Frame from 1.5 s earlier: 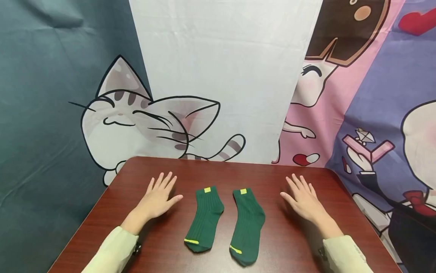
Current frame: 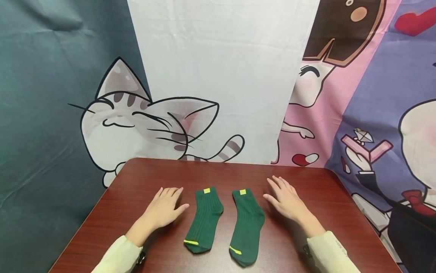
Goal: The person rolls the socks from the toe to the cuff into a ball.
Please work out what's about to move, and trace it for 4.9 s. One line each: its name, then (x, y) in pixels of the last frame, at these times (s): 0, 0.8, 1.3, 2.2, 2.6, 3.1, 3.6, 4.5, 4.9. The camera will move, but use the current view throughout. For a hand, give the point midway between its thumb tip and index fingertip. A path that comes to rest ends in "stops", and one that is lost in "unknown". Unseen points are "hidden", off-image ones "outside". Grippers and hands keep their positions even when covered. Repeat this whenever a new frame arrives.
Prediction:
left hand: (184, 197) (186, 207) (187, 214) (190, 224) (191, 226) (192, 226) (192, 228) (193, 231) (193, 233)
right hand: (266, 188) (254, 188) (246, 187) (232, 187) (228, 189) (222, 191) (217, 194) (213, 200) (213, 200)

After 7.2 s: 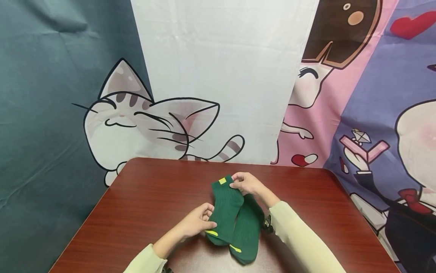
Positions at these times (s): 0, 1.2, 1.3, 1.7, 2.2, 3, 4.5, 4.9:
green sock with yellow tag: (225, 211) (238, 215) (239, 215) (243, 218) (247, 219) (248, 223) stops
left hand: (215, 220) (227, 226) (228, 227) (232, 229) (236, 229) (238, 235) (236, 245) (235, 247)
right hand: (230, 185) (242, 188) (243, 189) (247, 191) (252, 192) (253, 197) (255, 220) (253, 229)

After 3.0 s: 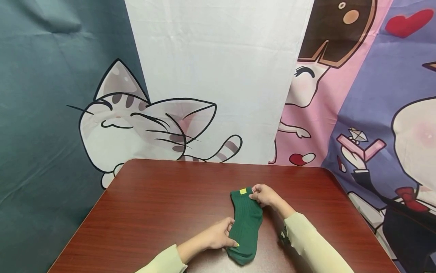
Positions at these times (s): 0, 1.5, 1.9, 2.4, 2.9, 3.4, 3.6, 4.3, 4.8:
left hand: (236, 236) (234, 245) (233, 248) (232, 251) (232, 254) (233, 256) (233, 257) (235, 259) (234, 255)
right hand: (251, 197) (253, 221) (251, 229) (247, 239) (245, 250) (244, 260) (245, 263) (244, 261) (246, 258)

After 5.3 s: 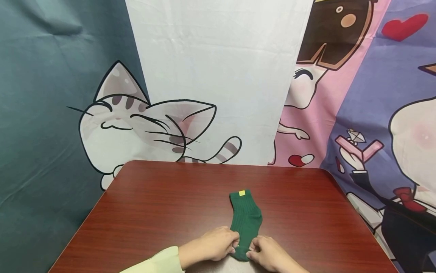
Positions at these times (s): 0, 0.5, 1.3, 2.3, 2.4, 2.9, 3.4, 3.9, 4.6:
green sock with yellow tag: (241, 256) (241, 255) (243, 255) (243, 246) stops
right hand: (249, 257) (249, 256) (247, 261) (247, 252) (247, 251) (249, 248) (247, 248) (248, 253) (247, 248)

